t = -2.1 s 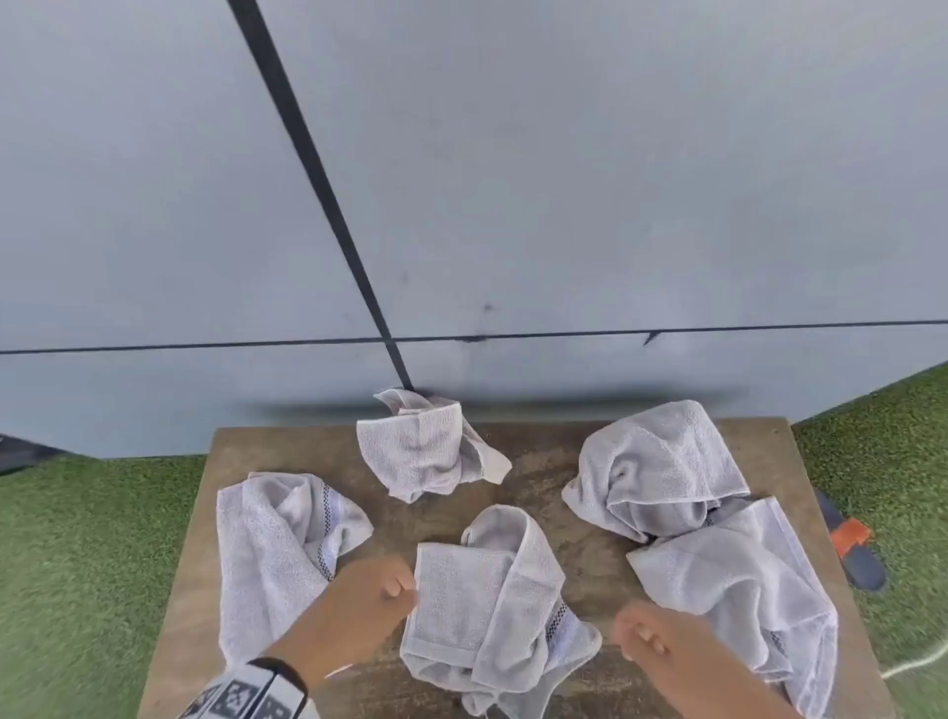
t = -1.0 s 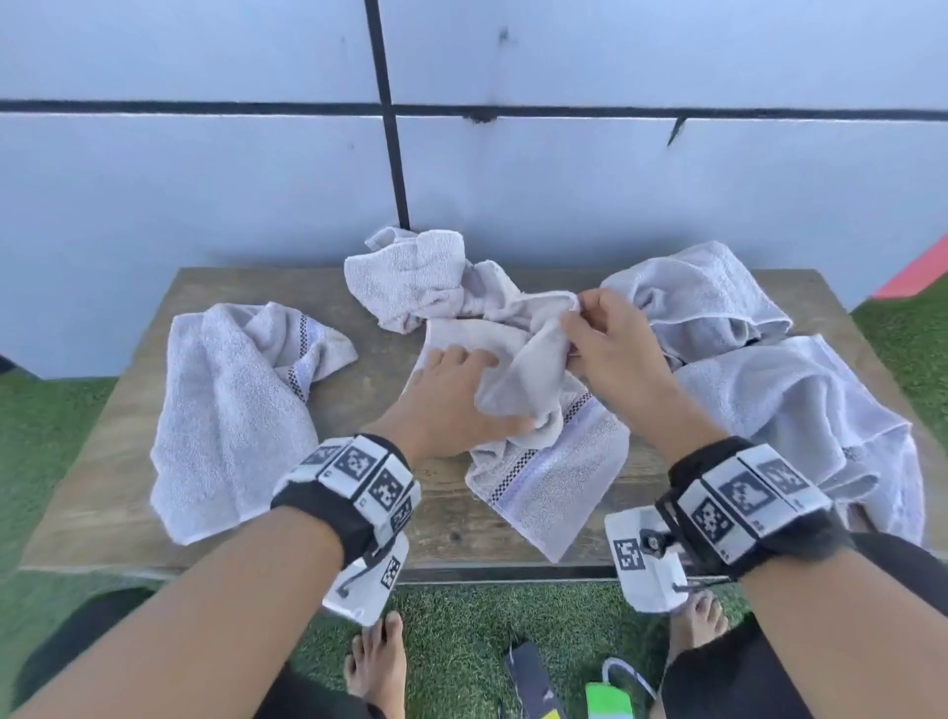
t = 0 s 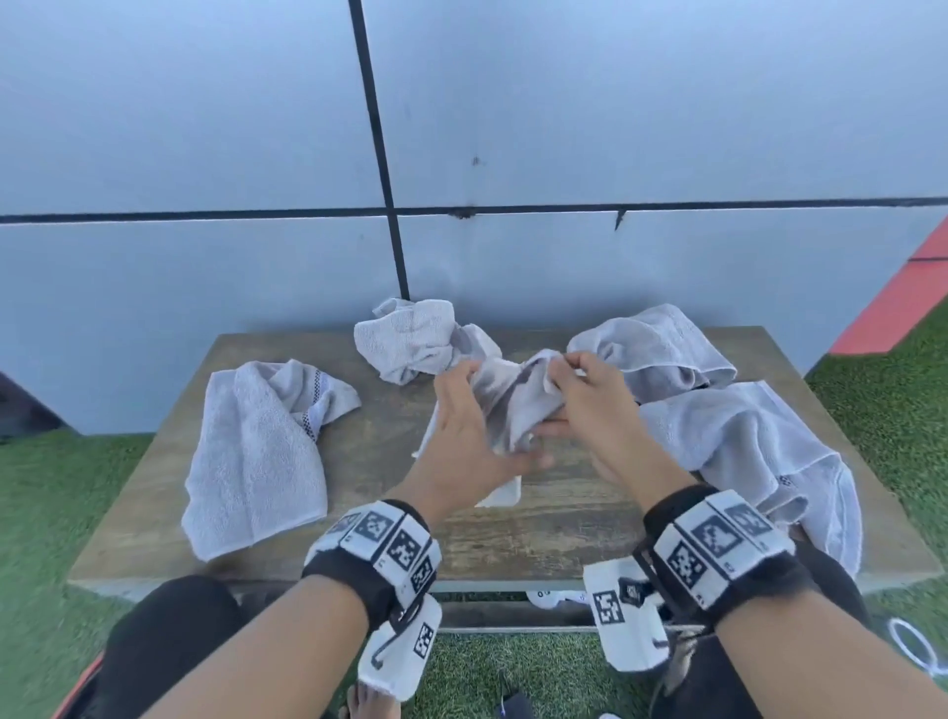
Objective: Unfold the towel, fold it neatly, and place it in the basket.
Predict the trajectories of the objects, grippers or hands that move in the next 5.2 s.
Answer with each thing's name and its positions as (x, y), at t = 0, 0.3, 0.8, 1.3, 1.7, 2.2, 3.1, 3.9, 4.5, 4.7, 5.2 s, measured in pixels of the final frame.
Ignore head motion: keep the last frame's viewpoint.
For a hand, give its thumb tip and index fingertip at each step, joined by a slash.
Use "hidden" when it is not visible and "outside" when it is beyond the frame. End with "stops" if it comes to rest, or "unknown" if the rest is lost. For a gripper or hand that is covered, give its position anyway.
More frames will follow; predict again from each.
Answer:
grey towel with checkered stripe: (504, 408) (518, 375) (496, 416) (479, 448) (485, 476) (526, 211) (547, 227) (549, 260) (580, 195) (591, 241) (534, 468)
left hand: (539, 448)/(483, 371) (455, 350)/(460, 356) (492, 356)/(453, 364) (483, 443)/(448, 445) (470, 453)/(446, 449) (466, 149)/(464, 152) (462, 174)/(454, 196) (451, 221)/(423, 239) (420, 84)/(413, 142) (407, 124)/(406, 176) (420, 412)/(393, 423)
right hand: (553, 360)/(544, 376) (615, 304)/(611, 319) (565, 370)/(547, 370) (534, 426)/(552, 428) (539, 474)/(552, 458) (628, 178)/(609, 176) (664, 173)/(649, 180) (679, 220)/(669, 227) (818, 58)/(809, 98) (872, 57)/(851, 119) (646, 407)/(661, 422)

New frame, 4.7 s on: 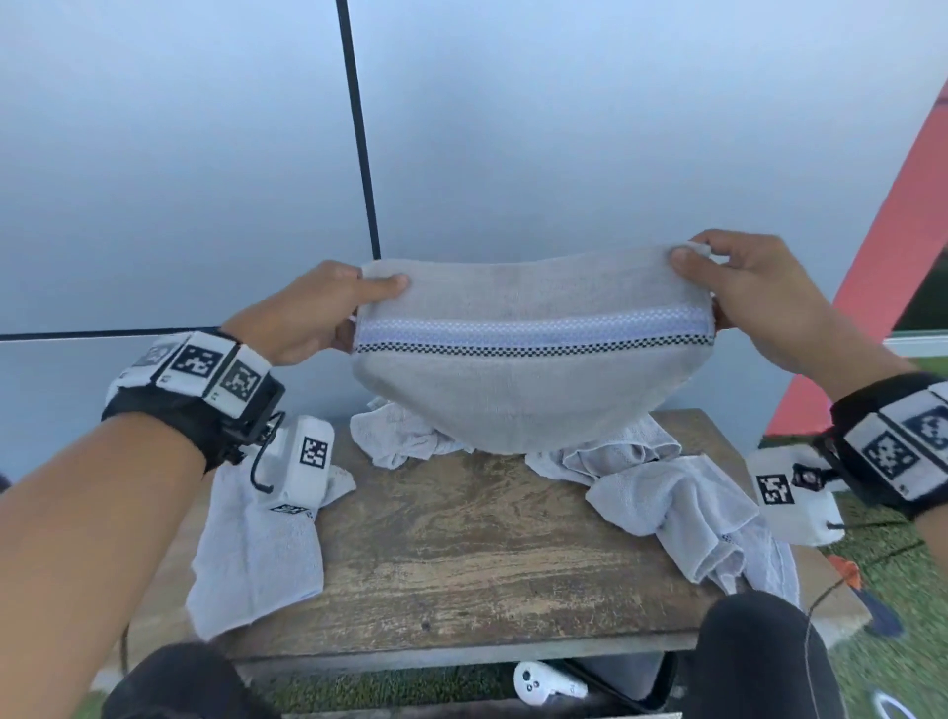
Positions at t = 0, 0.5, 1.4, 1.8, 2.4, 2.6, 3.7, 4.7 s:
grey towel with checkered stripe: (530, 348) (510, 533) (516, 496) (518, 490) (516, 488) (513, 478) (442, 481) (450, 385)
left hand: (409, 281)/(406, 308) (411, 487)/(389, 497) (454, 428)/(455, 428) (465, 419)/(471, 415) (460, 423)/(457, 429) (447, 404)/(431, 414) (336, 417)/(331, 414) (327, 304)/(325, 309)
right hand: (669, 250)/(670, 278) (599, 476)/(611, 487) (570, 416)/(571, 419) (578, 418)/(570, 422) (572, 425)/(573, 433) (566, 414)/(569, 421) (542, 390)/(540, 394) (558, 290)/(556, 298)

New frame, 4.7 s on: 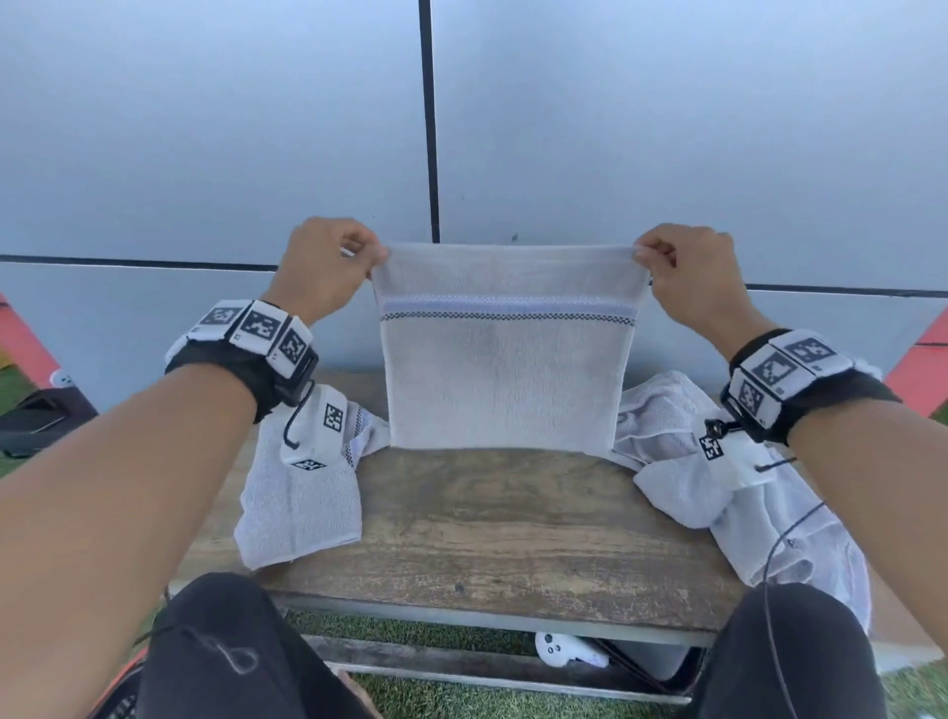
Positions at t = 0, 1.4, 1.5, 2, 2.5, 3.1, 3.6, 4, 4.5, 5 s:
grey towel with checkered stripe: (507, 348) (499, 549) (499, 549) (506, 486) (507, 491) (506, 493) (504, 492) (500, 490) (489, 516) (505, 530)
left hand: (382, 248)/(379, 254) (397, 496)/(395, 496) (399, 498)/(395, 492) (407, 448)/(406, 449) (403, 521)/(392, 507) (399, 515)/(379, 534) (499, 491)/(495, 457) (480, 496)/(457, 457) (437, 510)/(427, 523) (409, 582)/(474, 543)
right hand: (641, 250)/(637, 260) (587, 495)/(585, 497) (583, 494)/(585, 493) (611, 440)/(609, 453) (604, 528)/(629, 524) (612, 526)/(641, 536) (510, 498)/(512, 462) (536, 482)/(557, 450) (526, 488)/(524, 476) (577, 554)/(548, 496)

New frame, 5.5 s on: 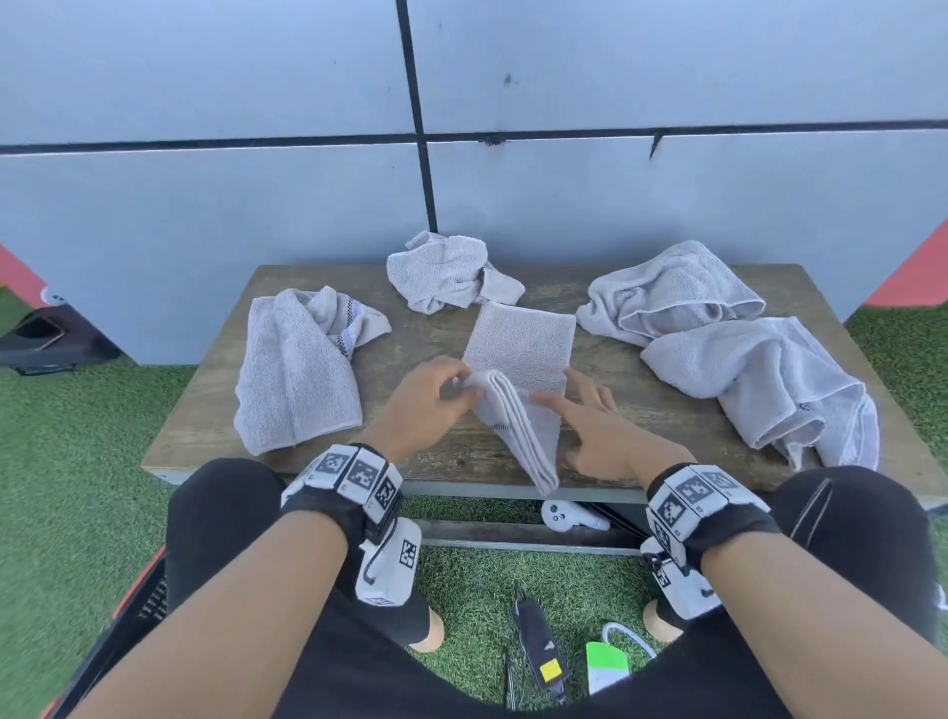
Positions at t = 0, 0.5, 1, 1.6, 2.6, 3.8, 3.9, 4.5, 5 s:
grey towel with checkered stripe: (518, 388) (499, 416) (493, 414) (487, 408) (493, 399) (387, 337) (270, 333) outside outside
left hand: (481, 389)/(477, 389) (456, 375)/(444, 402) (436, 380)/(433, 403) (433, 376)/(427, 395) (494, 402)/(481, 371) (368, 338)/(356, 328) (271, 333)/(262, 311) outside outside
right hand: (573, 457)/(530, 393) (530, 418)/(551, 429) (521, 398)/(535, 405) (524, 392)/(522, 375) (509, 395)/(506, 372) (429, 348)/(425, 350) (347, 330)/(350, 312) outside (159, 685)/(144, 681)

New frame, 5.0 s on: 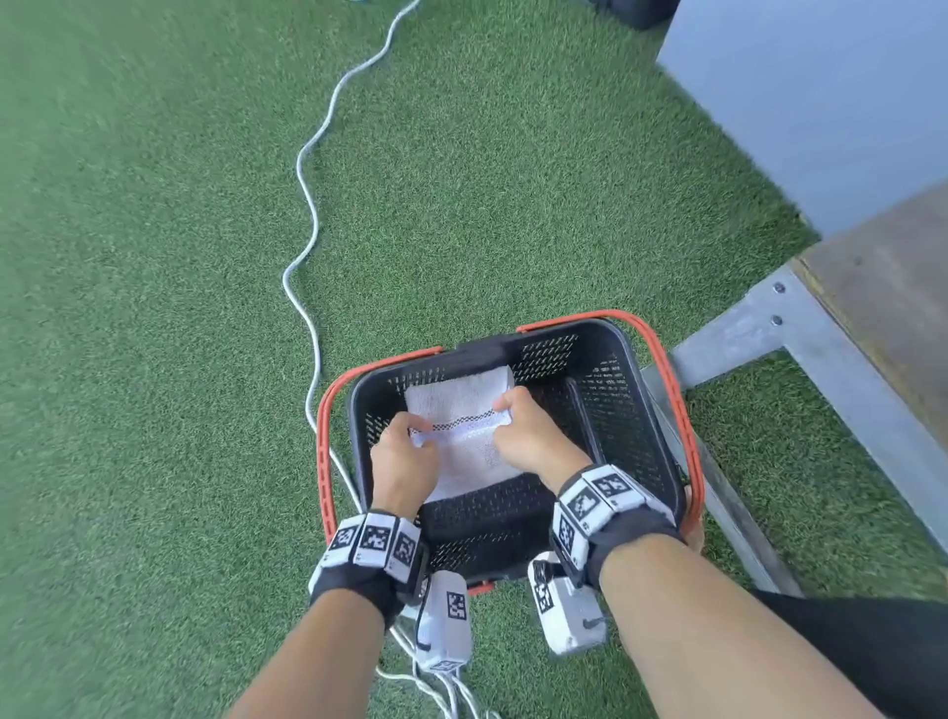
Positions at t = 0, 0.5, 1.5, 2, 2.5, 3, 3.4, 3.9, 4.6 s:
grey towel with checkered stripe: (462, 430) (458, 440) (503, 500) stops
left hand: (421, 439)/(429, 428) (427, 456)/(416, 432) outside outside outside unknown

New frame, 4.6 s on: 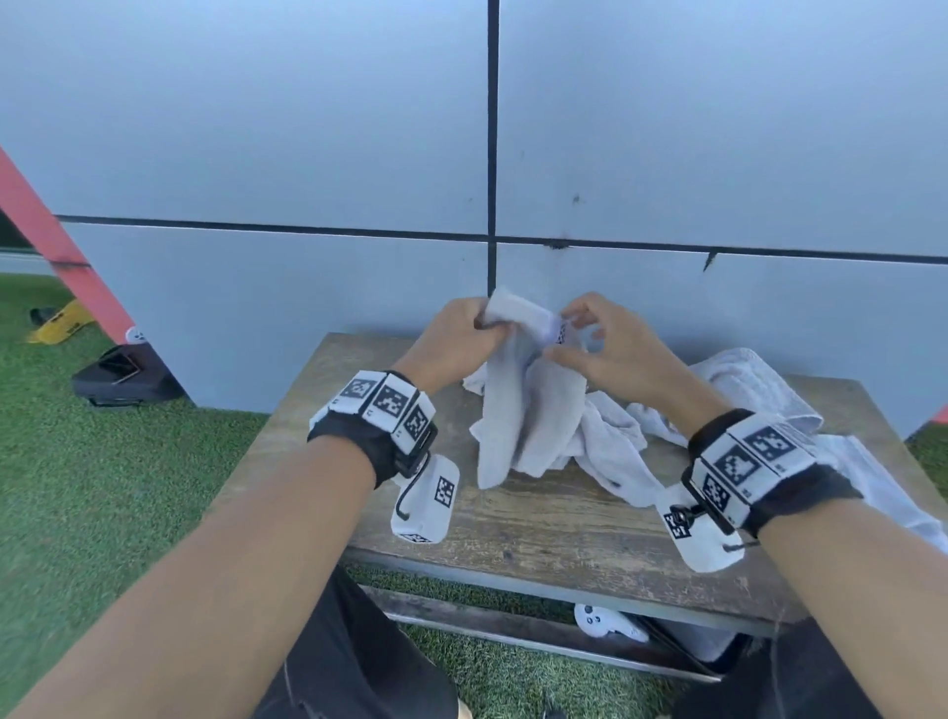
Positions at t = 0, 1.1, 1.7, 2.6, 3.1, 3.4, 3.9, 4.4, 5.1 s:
grey towel with checkered stripe: (536, 400) (533, 483) (410, 400) (383, 234) (394, 326) (401, 385) (420, 513) (407, 474) (422, 479)
left hand: (506, 328)/(496, 339) (490, 464)/(458, 455) (390, 370)/(390, 382) (284, 174)/(299, 185) (278, 331)/(293, 339) (285, 386)/(262, 398) (295, 486)/(326, 485) (278, 427)/(290, 431) (313, 427)/(315, 428)
right hand: (546, 346)/(560, 327) (578, 470)/(593, 483) (438, 364)/(466, 367) (458, 178)/(451, 189) (493, 312)/(520, 335) (523, 375)/(531, 396) (544, 442)/(540, 460) (476, 362)/(496, 373) (455, 384)/(458, 380)

